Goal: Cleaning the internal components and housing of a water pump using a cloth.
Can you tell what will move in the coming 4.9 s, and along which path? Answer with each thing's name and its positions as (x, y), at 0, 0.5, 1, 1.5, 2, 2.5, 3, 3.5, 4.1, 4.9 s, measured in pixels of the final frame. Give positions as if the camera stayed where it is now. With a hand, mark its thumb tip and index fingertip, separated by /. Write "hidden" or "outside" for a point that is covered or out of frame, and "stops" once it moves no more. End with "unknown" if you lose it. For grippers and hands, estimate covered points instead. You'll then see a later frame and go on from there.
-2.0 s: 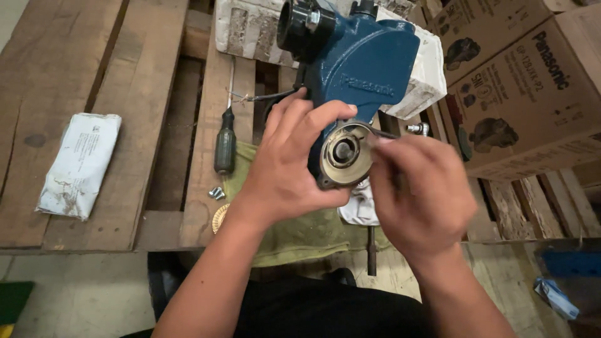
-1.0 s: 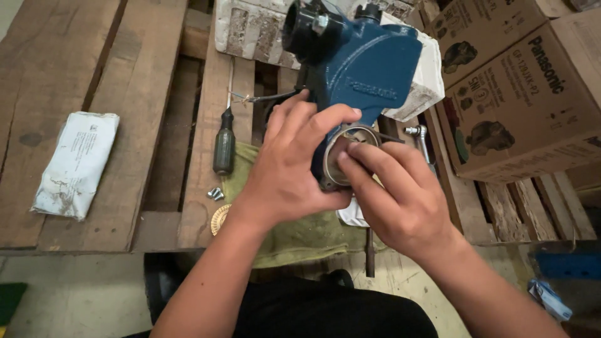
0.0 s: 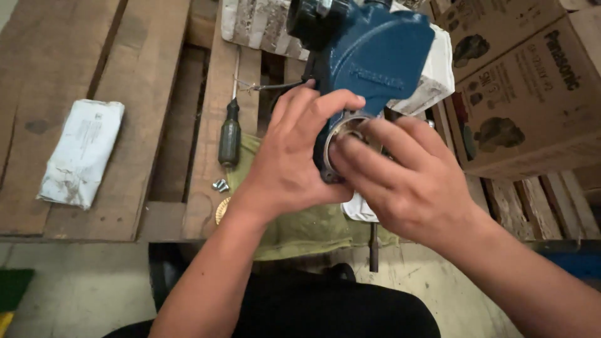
small dark piece of sandpaper: hidden hidden hidden hidden (378, 138) (386, 134) (369, 129) (371, 136) (364, 131) (378, 142)
left hand: (353, 183)/(360, 106) (358, 183)/(357, 105) (374, 179)/(364, 102) (356, 183)/(359, 108) (360, 182)/(365, 106) (359, 178)/(361, 102) (361, 178)/(367, 102) (360, 176)/(361, 102) (360, 180)/(364, 106) (368, 181)/(366, 106)
right hand: (352, 158)/(337, 148) (343, 167)/(328, 157) (347, 133)/(338, 128) (350, 153)/(336, 150) (403, 134)/(388, 134) (399, 141)/(402, 125) (382, 141)/(378, 131) (386, 139)/(385, 127) (373, 148)/(370, 134) (382, 147)/(381, 142)

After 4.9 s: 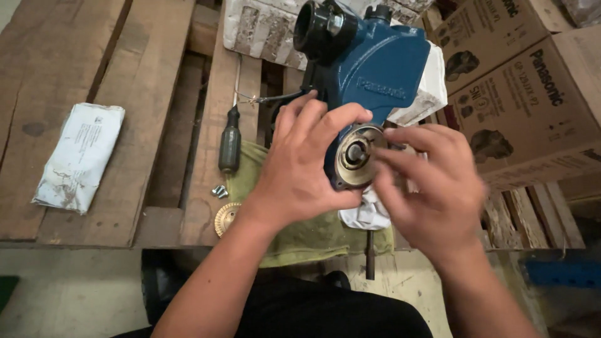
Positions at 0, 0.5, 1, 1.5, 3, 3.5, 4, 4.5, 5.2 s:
small dark piece of sandpaper: (376, 153) (401, 165) (417, 168) (396, 168) (357, 159) (344, 156) hidden hidden hidden
right hand: (379, 158)/(378, 153) (418, 169)/(412, 162) (424, 178)/(412, 139) (405, 178)/(408, 161) (352, 171)/(351, 167) (352, 156)/(350, 155) (344, 162)/(349, 171) (351, 152)/(354, 153) (351, 152)/(354, 159)

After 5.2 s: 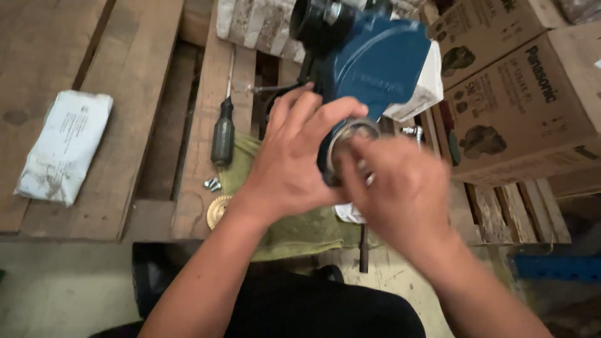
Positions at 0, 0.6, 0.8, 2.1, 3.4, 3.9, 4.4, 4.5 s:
small dark piece of sandpaper: hidden hidden hidden (370, 134) (399, 149) (395, 144) (364, 137) (361, 139)
left hand: (367, 187)/(359, 113) (370, 187)/(364, 114) (362, 174)/(357, 109) (356, 185)/(362, 113) (353, 184)/(362, 114) (358, 190)/(367, 118) (356, 185)/(365, 117) (361, 183)/(366, 118)
right hand: (349, 145)/(352, 152) (356, 138)/(359, 144) (346, 149)/(351, 167) (378, 137)/(380, 138) (412, 148)/(411, 142) (392, 145)/(406, 122) (379, 148)/(376, 134) (375, 159)/(372, 137)

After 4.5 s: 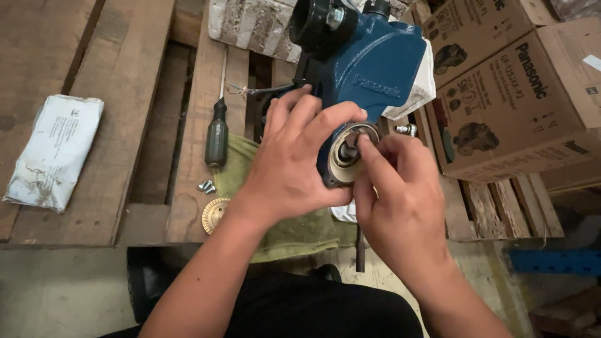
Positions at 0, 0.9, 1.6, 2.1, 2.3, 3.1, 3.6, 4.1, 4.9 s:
small dark piece of sandpaper: (353, 139) (349, 164) (351, 154) (389, 161) (360, 168) (339, 164) (333, 153) (336, 152) (341, 154)
left hand: (353, 183)/(358, 118) (358, 186)/(349, 110) (363, 173)/(351, 111) (349, 186)/(355, 117) (353, 189)/(360, 122) (351, 184)/(357, 121) (353, 185)/(355, 115) (356, 183)/(356, 119) (348, 187)/(358, 119)
right hand: (367, 159)/(363, 137) (356, 171)/(344, 163) (357, 168)/(354, 151) (405, 164)/(394, 149) (383, 171)/(369, 161) (347, 170)/(363, 156) (339, 165)/(368, 165) (336, 162)/(362, 172) (347, 170)/(369, 148)

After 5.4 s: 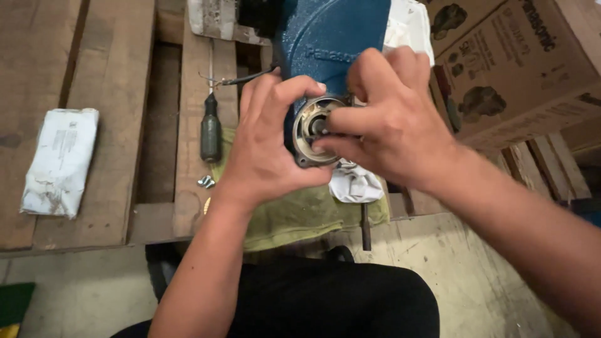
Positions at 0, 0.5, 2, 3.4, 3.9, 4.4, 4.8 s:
blue Panasonic water pump: (329, 62) (330, 66) (342, 73) (365, 124) (320, 120) (318, 125) (316, 132)
small dark piece of sandpaper: (325, 134) (328, 146) (403, 140) (450, 109) (403, 106) (409, 103) (386, 166)
left hand: (329, 162)/(317, 92) (334, 174)/(325, 95) (329, 171)/(331, 108) (333, 212)/(342, 165) (278, 179)/(306, 166) (324, 209)/(318, 190) (318, 225)/(316, 202)
right hand: (310, 145)/(339, 127) (340, 101)/(355, 124) (401, 151)/(399, 145) (449, 114)/(427, 97) (405, 111)/(392, 117) (402, 114)/(398, 123) (385, 171)/(387, 180)

